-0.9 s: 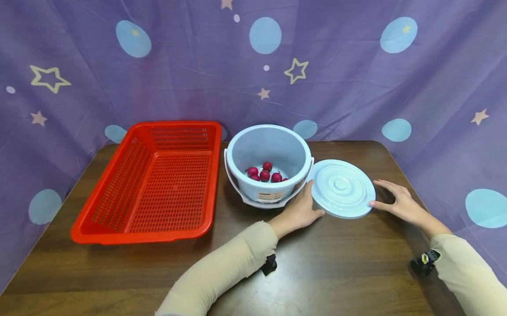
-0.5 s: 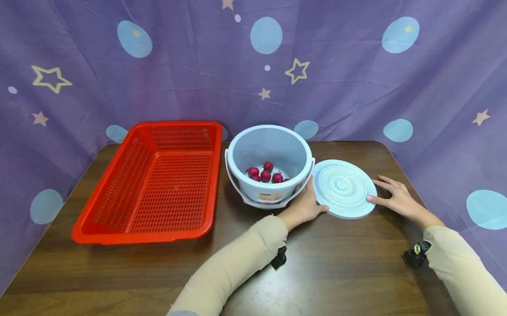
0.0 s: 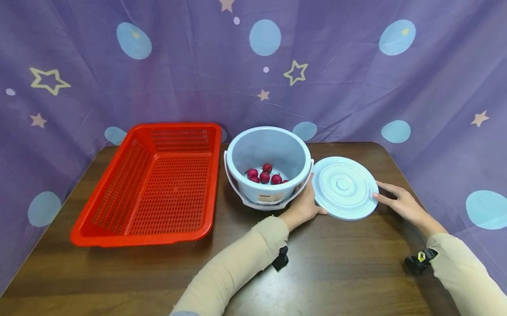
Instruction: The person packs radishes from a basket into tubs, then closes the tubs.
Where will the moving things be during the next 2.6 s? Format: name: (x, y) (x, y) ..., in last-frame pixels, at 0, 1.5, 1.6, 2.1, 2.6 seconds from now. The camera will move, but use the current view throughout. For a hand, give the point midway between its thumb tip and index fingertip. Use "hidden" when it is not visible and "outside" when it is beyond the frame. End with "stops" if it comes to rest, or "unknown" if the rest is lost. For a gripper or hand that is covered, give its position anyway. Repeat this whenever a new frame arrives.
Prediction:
light blue round bucket lid: (344, 187) (357, 159) (344, 155) (287, 150) (272, 155)
left hand: (315, 190) (309, 163) (296, 160) (242, 152) (231, 161)
right hand: (368, 187) (405, 161) (391, 157) (330, 150) (309, 152)

